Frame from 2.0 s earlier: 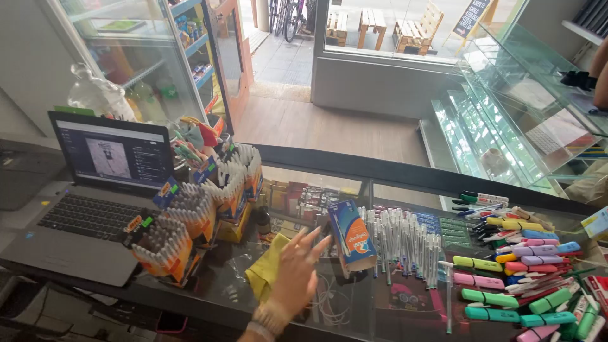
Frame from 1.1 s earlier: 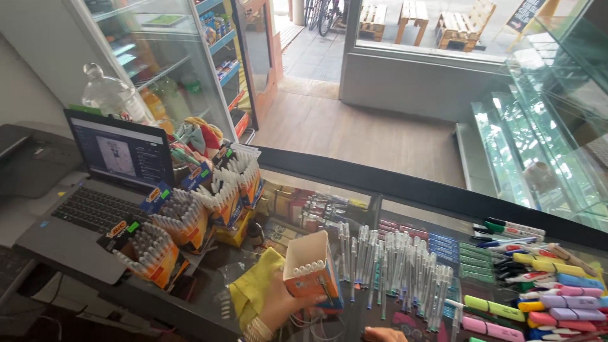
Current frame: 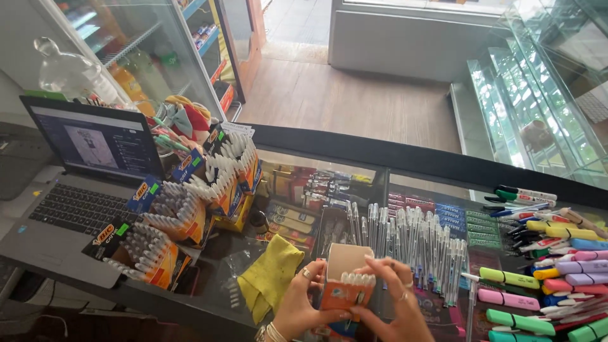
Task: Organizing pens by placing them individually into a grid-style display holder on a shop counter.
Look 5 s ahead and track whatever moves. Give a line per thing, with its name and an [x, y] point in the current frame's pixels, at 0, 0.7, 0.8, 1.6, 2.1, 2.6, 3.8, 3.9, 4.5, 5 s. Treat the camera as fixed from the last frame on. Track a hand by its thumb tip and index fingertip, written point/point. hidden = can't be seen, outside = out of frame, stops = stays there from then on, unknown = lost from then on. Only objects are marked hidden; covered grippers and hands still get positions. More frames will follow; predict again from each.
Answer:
orange and blue cardboard pen box: [348, 281] [353, 285] [352, 287] [352, 287] [354, 286] [354, 286] [315, 276] [317, 276] [325, 284] [367, 284]
clear ballpoint pen: hidden hidden hidden hidden hidden hidden hidden hidden [412, 252] [424, 260]
left hand: [349, 311]/[337, 269] [357, 312]/[349, 274] [356, 314]/[351, 273] [354, 313]/[349, 276] [356, 311]/[351, 278] [358, 310]/[351, 274] [325, 298]/[307, 260] [326, 296]/[307, 259] [333, 310]/[314, 270] [367, 314]/[346, 269]
right hand: [354, 307]/[365, 263] [361, 289]/[363, 268] [363, 289]/[361, 266] [358, 287]/[361, 274] [360, 288]/[362, 277] [357, 289]/[365, 280] [442, 285]/[435, 279] [429, 269]/[423, 263] [406, 241]/[411, 246] [402, 268]/[419, 254]

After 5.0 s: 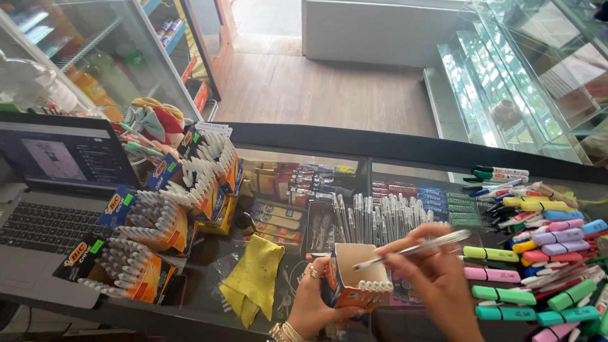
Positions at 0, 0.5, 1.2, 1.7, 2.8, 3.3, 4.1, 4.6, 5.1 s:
orange and blue cardboard pen box: [359, 277] [359, 270] [359, 273] [357, 270] [351, 271] [348, 270] [314, 260] [323, 270] [340, 267]
clear ballpoint pen: [413, 249] [401, 266] [373, 271] [365, 277] hidden hidden hidden hidden hidden
clear ballpoint pen: hidden hidden hidden hidden hidden hidden hidden [375, 222] [380, 206]
left hand: [361, 307]/[337, 264] [371, 303]/[340, 258] [371, 304]/[341, 263] [370, 304]/[341, 267] [361, 299]/[338, 276] [363, 304]/[340, 273] [330, 283]/[299, 255] [341, 293]/[305, 262] [353, 292]/[319, 261]
right hand: [393, 259]/[408, 244] [383, 266]/[364, 275] [354, 300]/[363, 296] [362, 287]/[374, 290] [348, 297]/[340, 280] [348, 296]/[351, 287] [398, 241]/[396, 224] [358, 201]/[376, 203] [378, 193]/[383, 189]

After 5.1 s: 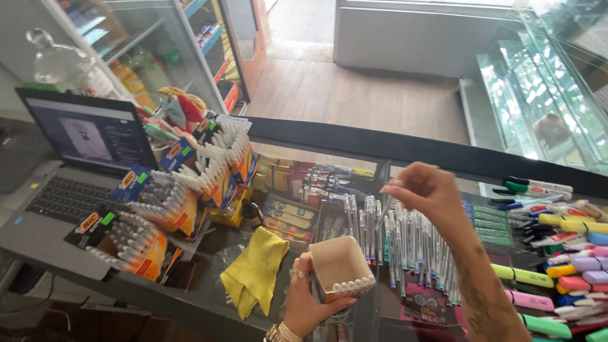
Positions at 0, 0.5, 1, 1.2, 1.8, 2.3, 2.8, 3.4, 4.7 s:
orange and blue cardboard pen box: [341, 269] [346, 261] [348, 258] [349, 256] [312, 257] [324, 271] [328, 256] [329, 259] [356, 262]
clear ballpoint pen: [388, 205] [346, 254] [342, 263] hidden hidden hidden hidden hidden hidden
clear ballpoint pen with blue tip: hidden hidden hidden hidden hidden hidden hidden [447, 259] [437, 251]
left hand: [353, 297]/[321, 260] [356, 287]/[329, 238] [355, 287]/[329, 236] [355, 286]/[328, 236] [329, 280]/[292, 244] [330, 298]/[285, 238] [339, 285]/[312, 246] [340, 287]/[309, 248] [364, 292]/[357, 292]
right hand: [386, 192]/[392, 188] [334, 266]/[332, 247] [341, 250]/[339, 258] [332, 258]/[337, 264] [492, 212]/[491, 190] [544, 242]/[541, 224] [433, 251]/[433, 251] [429, 242]/[442, 248] [408, 256]/[426, 231]

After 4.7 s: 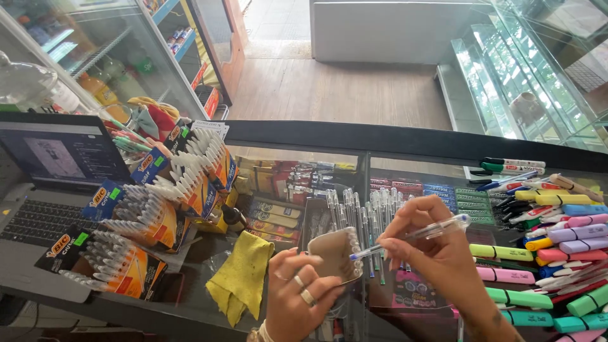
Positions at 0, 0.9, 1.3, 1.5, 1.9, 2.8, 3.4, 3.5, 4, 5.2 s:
orange and blue cardboard pen box: [335, 256] [335, 257] [338, 257] [328, 248] [326, 249] [328, 245] [329, 246] [329, 246] [328, 235] [324, 239]
clear ballpoint pen with blue tip: [410, 237] [372, 260] [356, 238] [348, 244] [337, 239] [342, 261] [340, 267] [340, 268] hidden hidden
left hand: [345, 285]/[339, 286] [348, 283]/[316, 231] [325, 277]/[325, 236] [334, 286]/[326, 262] [347, 285]/[324, 241] [338, 278]/[317, 220] [338, 281]/[320, 223] [339, 281]/[322, 224] [340, 265]/[340, 244] [330, 262]/[329, 254]
right hand: [383, 245]/[399, 219] [359, 262]/[355, 267] [362, 221]/[357, 230] [345, 236]/[345, 243] [356, 232]/[343, 234] [341, 271]/[336, 259] [341, 274]/[337, 267] [340, 275]/[336, 266] [356, 270]/[345, 243] [422, 220]/[428, 228]

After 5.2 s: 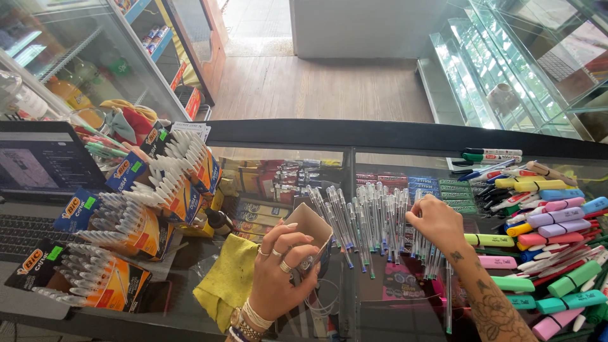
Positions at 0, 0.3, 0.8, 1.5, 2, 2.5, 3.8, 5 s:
clear ballpoint pen: [416, 226] [408, 219] [392, 202] [317, 257] [321, 254] [317, 255] hidden hidden
left hand: [317, 261]/[316, 253] [316, 260]/[317, 252] [321, 268]/[311, 244] [322, 267]/[306, 241] [322, 266]/[307, 240] [322, 264]/[306, 237] [321, 261]/[287, 221] [326, 256]/[291, 224]
right hand: [407, 212]/[413, 220] [401, 211]/[411, 216] [387, 210]/[388, 203] [315, 273]/[313, 259] [323, 263]/[315, 257] [320, 263]/[316, 258] [393, 225]/[405, 229] [394, 222]/[410, 236]

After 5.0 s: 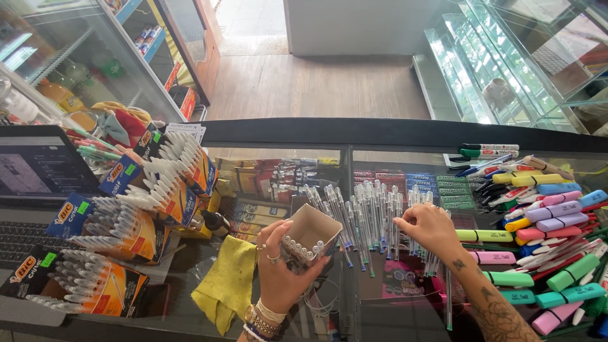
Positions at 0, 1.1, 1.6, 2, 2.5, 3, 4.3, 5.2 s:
clear ballpoint pen: hidden [415, 219] [411, 195] [323, 249] [323, 250] hidden hidden hidden
clear ballpoint pen: hidden hidden hidden hidden hidden hidden [385, 195] [352, 235]
left hand: [325, 255]/[289, 224] [332, 264]/[294, 222] [323, 268]/[291, 222] stops
right hand: [393, 219]/[409, 233] [409, 212]/[420, 219] [408, 199]/[408, 196] [337, 242]/[325, 228] [331, 244]/[326, 250] [338, 252]/[319, 237] [384, 200]/[388, 206] [342, 242]/[332, 241]

